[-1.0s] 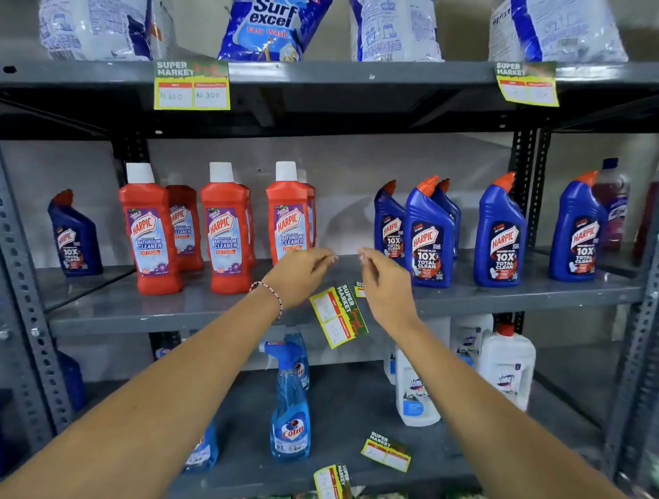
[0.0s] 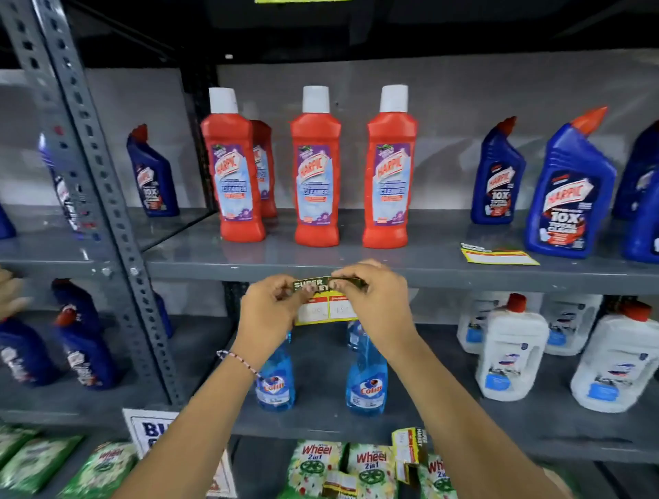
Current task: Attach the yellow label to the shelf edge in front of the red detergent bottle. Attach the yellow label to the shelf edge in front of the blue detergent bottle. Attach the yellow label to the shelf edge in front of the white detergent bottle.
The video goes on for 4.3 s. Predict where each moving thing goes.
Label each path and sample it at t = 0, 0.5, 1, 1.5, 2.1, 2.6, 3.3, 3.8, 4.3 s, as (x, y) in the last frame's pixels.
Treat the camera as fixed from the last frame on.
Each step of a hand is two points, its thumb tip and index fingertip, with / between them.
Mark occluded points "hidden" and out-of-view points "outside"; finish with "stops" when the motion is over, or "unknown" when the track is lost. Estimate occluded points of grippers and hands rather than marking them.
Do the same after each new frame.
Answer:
yellow supermarket price label: (324, 302) (304, 291) (294, 293) (294, 293) (294, 293) hidden hidden hidden hidden
yellow supermarket price label: (498, 255) (498, 255) (478, 252) (494, 253) (657, 305) (639, 302) (649, 299) hidden hidden
yellow supermarket price label: (464, 422) (464, 422) (464, 422) (464, 422) (464, 422) (464, 422) (468, 416) (546, 464) (599, 470)
left hand: (311, 287)/(304, 300) (284, 262)/(266, 287) (402, 254)/(407, 248) (489, 241)/(487, 235) outside outside/(657, 278) (462, 415)/(457, 388) (530, 452)/(530, 454) (575, 453)/(565, 466)
right hand: (336, 283)/(333, 274) (310, 268)/(313, 260) (477, 251)/(479, 242) (521, 249)/(523, 245) outside outside (468, 427)/(479, 409) (548, 463)/(548, 451) (595, 461)/(599, 457)

